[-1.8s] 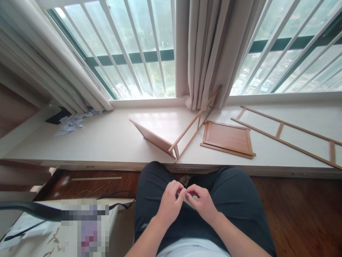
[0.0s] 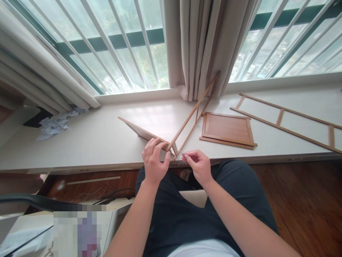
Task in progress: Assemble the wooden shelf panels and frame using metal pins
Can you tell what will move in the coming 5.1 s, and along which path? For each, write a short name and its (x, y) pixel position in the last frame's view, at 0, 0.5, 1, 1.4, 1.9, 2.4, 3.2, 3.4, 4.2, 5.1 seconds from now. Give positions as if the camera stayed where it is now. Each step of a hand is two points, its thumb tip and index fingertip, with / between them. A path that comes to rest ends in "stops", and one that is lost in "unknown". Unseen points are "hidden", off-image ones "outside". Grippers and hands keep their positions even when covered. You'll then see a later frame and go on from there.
small red-handled screwdriver: (185, 157) (183, 150) (185, 151) (186, 151) stops
left hand: (167, 152)/(166, 145) (171, 148)/(172, 139) (172, 150)/(174, 140) (173, 149)/(174, 140) (173, 149)/(174, 140) (173, 149)/(174, 140) (173, 150)/(174, 140) (174, 151)/(174, 140) (170, 151)/(172, 139) (171, 151)/(174, 141)

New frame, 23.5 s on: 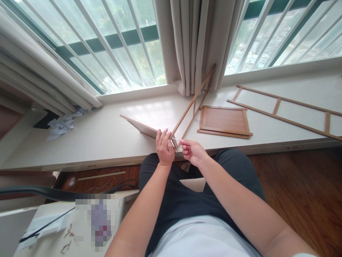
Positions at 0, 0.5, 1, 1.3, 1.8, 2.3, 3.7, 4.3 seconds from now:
left hand: (168, 142)/(171, 132) (168, 142)/(171, 133) (168, 142)/(171, 133) (168, 142)/(171, 133) (168, 142)/(170, 133) (169, 140)/(169, 130) (159, 209)/(165, 194) (158, 210)/(167, 194)

